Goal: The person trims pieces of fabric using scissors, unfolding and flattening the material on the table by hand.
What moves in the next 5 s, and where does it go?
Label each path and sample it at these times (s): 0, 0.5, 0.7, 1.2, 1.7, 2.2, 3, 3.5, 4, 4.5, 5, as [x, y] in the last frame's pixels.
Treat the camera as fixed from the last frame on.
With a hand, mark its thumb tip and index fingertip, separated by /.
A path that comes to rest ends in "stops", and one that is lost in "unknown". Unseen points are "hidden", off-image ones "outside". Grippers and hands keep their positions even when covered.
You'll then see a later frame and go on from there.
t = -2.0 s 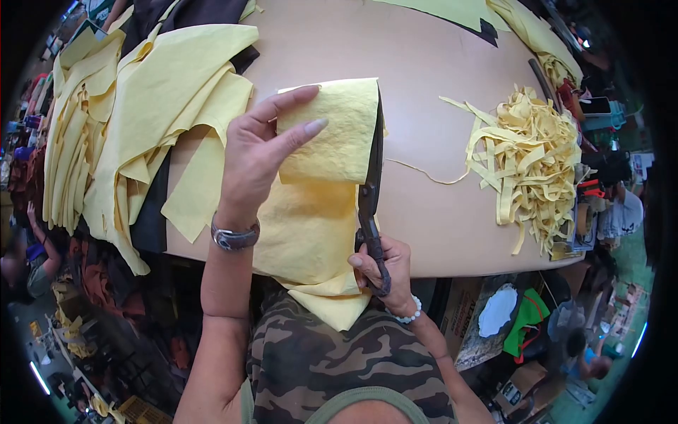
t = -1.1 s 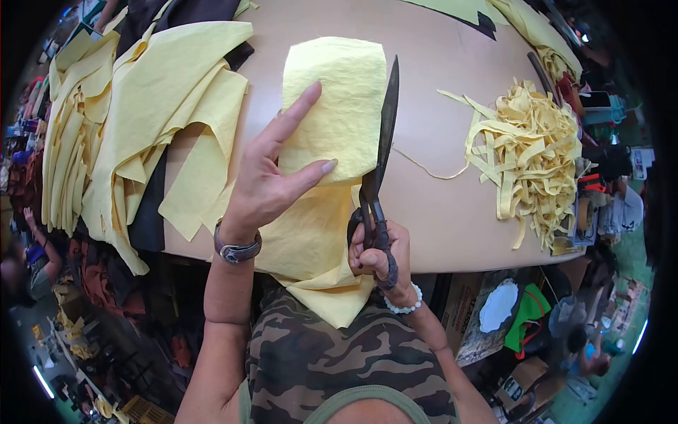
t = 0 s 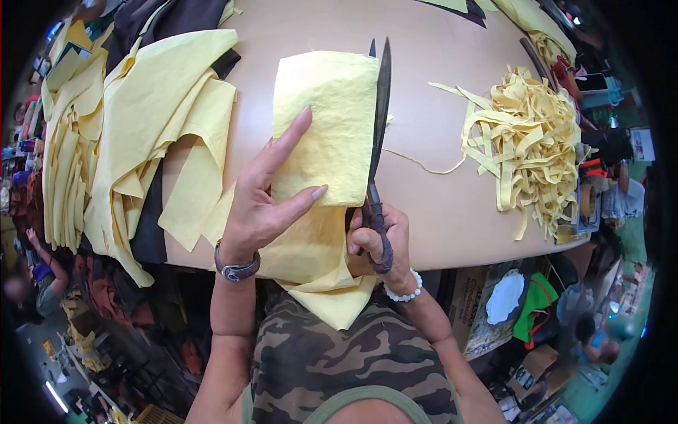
large black scissors: [375, 175] [413, 84] [401, 44] [387, 49] [387, 49] [381, 48] [428, 226] [404, 236] [400, 237] [404, 243] [394, 234]
large yellow fabric piece: [314, 210] [297, 200] [296, 206] [297, 204] [304, 207] [301, 231] [293, 234] [294, 241] [293, 246] stops
narrow yellow fabric strip: hidden [354, 183] [354, 183] [392, 208] [525, 111] hidden hidden hidden hidden hidden hidden
left hand: [318, 190]/[305, 114] [258, 179]/[259, 115] [246, 188]/[257, 121] [236, 174]/[242, 114] [255, 183]/[266, 125] [296, 183]/[318, 156] [301, 177]/[317, 149] [309, 192]/[329, 168] [307, 198]/[329, 172] [305, 198]/[328, 172] [316, 207]/[338, 184]
right hand: [350, 232]/[355, 226] [404, 142]/[422, 152] [403, 76]/[422, 81] [387, 184]/[385, 163] [576, 64]/[576, 58] [392, 79]/[398, 70] [438, 291]/[446, 274] [420, 305]/[439, 284] [416, 304]/[437, 283] [417, 304]/[440, 288] [411, 304]/[431, 283]

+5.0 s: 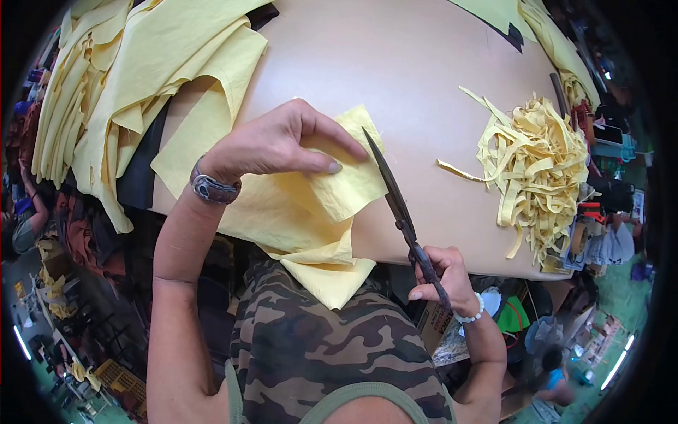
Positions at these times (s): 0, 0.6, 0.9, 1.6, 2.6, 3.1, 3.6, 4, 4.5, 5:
large black scissors: [404, 220] [398, 216] [398, 221] [396, 215] [401, 45] stops
large yellow fabric piece: [303, 214] [304, 219] [305, 218] [311, 218] [297, 197] [300, 201] [336, 170] [323, 178] [353, 150] [364, 137]
left hand: [336, 172]/[363, 155] [338, 180]/[364, 163] [336, 181]/[361, 163] [340, 191]/[368, 174] [306, 185]/[324, 187] [347, 151]/[359, 85] [323, 156]/[289, 82] [260, 202]/[214, 166] [300, 87]/[290, 83] [258, 121]/[243, 87]
right hand: [405, 296]/[426, 279] [397, 295]/[416, 275] [395, 294]/[419, 280] [393, 288]/[418, 273] [357, 125]/[345, 97] [433, 134]/[438, 105] [520, 93]/[531, 78] [507, 104]/[518, 91] [560, 92]/[571, 89] [556, 77]/[572, 71]

